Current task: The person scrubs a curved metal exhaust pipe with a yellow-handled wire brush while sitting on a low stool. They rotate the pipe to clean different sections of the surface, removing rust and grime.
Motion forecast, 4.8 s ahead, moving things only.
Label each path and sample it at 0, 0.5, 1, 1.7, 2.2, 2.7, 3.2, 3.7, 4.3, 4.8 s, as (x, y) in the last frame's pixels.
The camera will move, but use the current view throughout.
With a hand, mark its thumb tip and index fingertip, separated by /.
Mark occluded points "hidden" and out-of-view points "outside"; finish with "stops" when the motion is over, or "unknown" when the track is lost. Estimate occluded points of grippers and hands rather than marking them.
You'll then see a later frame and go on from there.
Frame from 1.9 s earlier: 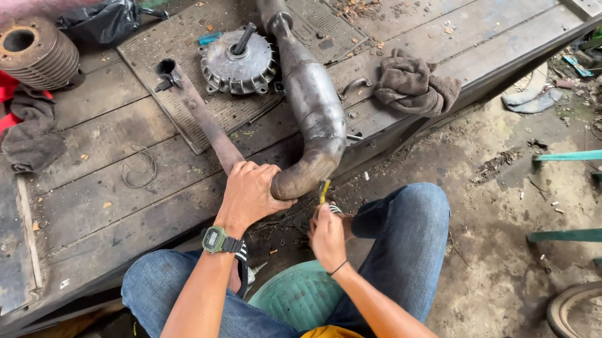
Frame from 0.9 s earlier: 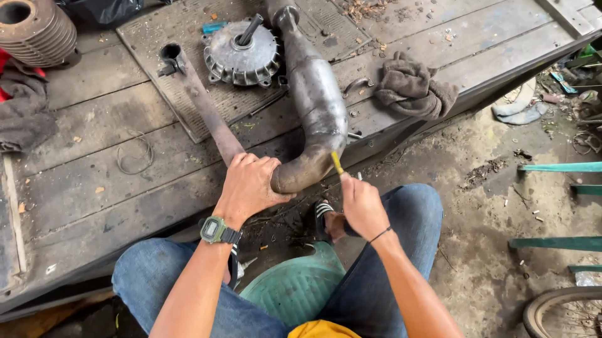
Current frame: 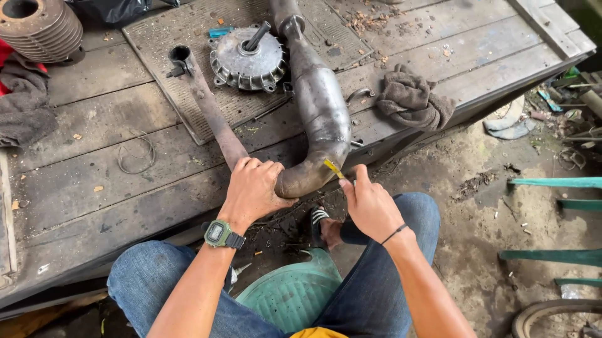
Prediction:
yellow-handled wire brush: (337, 172) (336, 166) (336, 158) (325, 167) (325, 167) (331, 170) (331, 170) (329, 169) (337, 158) (342, 156)
right hand: (344, 183)/(351, 178) (344, 185)/(335, 165) (353, 178)/(337, 161) (343, 187)/(323, 173) (346, 190)/(324, 171) (350, 193)/(332, 175) (351, 196)/(330, 179) (348, 188)/(329, 175) (356, 180)/(338, 160) (355, 183)/(340, 162)

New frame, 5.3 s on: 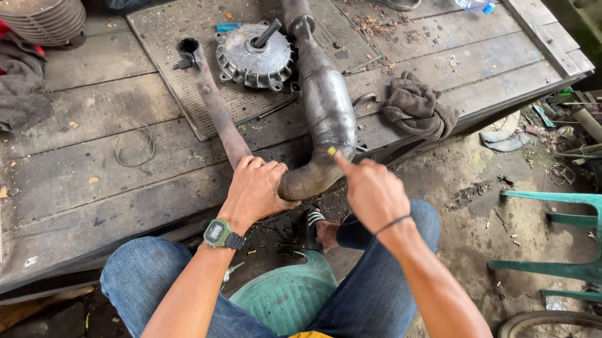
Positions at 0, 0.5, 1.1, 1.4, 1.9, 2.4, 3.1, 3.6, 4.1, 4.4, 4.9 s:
yellow-handled wire brush: (337, 156) (317, 169) (349, 167) (344, 177) (348, 176) (348, 171) (348, 182) (341, 166) (346, 173) (348, 177) (325, 179)
right hand: (354, 180)/(333, 163) (334, 191)/(321, 191) (355, 191)/(348, 170) (344, 197)/(339, 177) (345, 197)/(344, 176) (345, 194)/(344, 174) (352, 202)/(346, 184) (348, 186)/(340, 168) (354, 192)/(344, 177) (356, 198)/(346, 180) (337, 209)/(324, 184)

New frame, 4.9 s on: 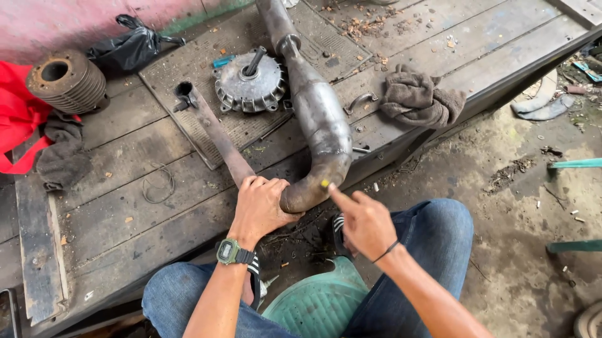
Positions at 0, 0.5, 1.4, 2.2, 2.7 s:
yellow-handled wire brush: (330, 188) (342, 187) (339, 187) (336, 174) (340, 170)
right hand: (346, 216)/(329, 193) (352, 207)/(340, 191) (349, 210)/(337, 189) (352, 205)/(337, 180) (367, 194)/(342, 167)

